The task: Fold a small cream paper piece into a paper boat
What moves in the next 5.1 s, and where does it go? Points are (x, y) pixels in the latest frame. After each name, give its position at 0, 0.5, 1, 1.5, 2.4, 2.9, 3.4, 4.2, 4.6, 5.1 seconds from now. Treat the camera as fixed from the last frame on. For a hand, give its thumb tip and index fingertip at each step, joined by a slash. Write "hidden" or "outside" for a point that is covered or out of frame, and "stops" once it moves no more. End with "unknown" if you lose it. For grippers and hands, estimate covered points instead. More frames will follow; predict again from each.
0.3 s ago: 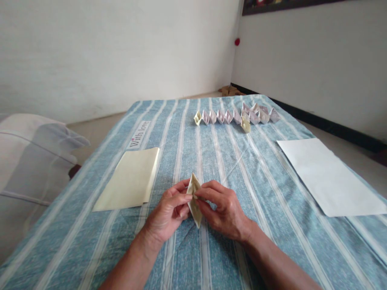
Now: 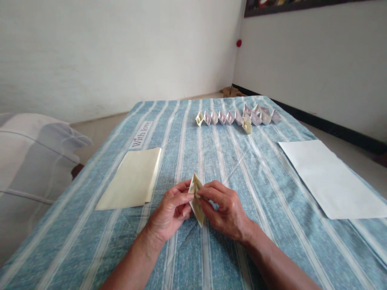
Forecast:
cream paper boat: (197, 198) (196, 197) (189, 192) (190, 192) (195, 188) (200, 188) stops
left hand: (195, 195)/(198, 184) (194, 194)/(196, 187) (184, 187)/(188, 185) (184, 186)/(187, 184) (186, 187)/(189, 182) (190, 190)/(192, 182) (191, 187)/(192, 183) (191, 187)/(193, 186) (191, 187)/(192, 185) (190, 186)/(193, 182)
right hand: (202, 200)/(194, 200) (201, 203)/(194, 193) (194, 213)/(197, 198) (193, 216)/(193, 200) (195, 210)/(189, 193) (203, 200)/(195, 197) (204, 199)/(195, 199) (206, 198)/(201, 212) (204, 198)/(197, 202) (203, 200)/(194, 202)

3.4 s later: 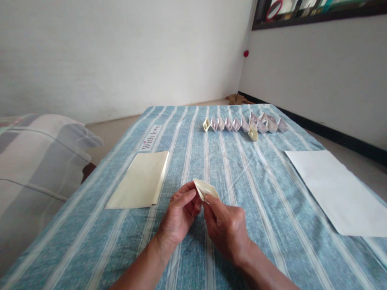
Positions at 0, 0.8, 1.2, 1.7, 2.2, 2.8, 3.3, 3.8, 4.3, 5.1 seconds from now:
cream paper boat: (206, 192) (209, 192) (209, 191) (207, 192) (206, 194) (195, 193) (195, 192) (196, 191) (204, 187) (206, 190)
left hand: (198, 191)/(199, 186) (199, 191)/(200, 190) (199, 190)/(200, 188) (197, 189)/(200, 186) (196, 190)/(199, 186) (187, 185)/(192, 183) (184, 186)/(188, 184) (188, 186)/(187, 189) (194, 184)/(195, 181) (193, 185)/(192, 181)
right hand: (211, 203)/(202, 203) (213, 203)/(208, 216) (211, 203)/(203, 206) (210, 205)/(201, 206) (210, 206)/(201, 209) (213, 206)/(214, 204) (209, 212)/(206, 214) (212, 212)/(206, 219) (218, 204)/(213, 212) (213, 207)/(213, 199)

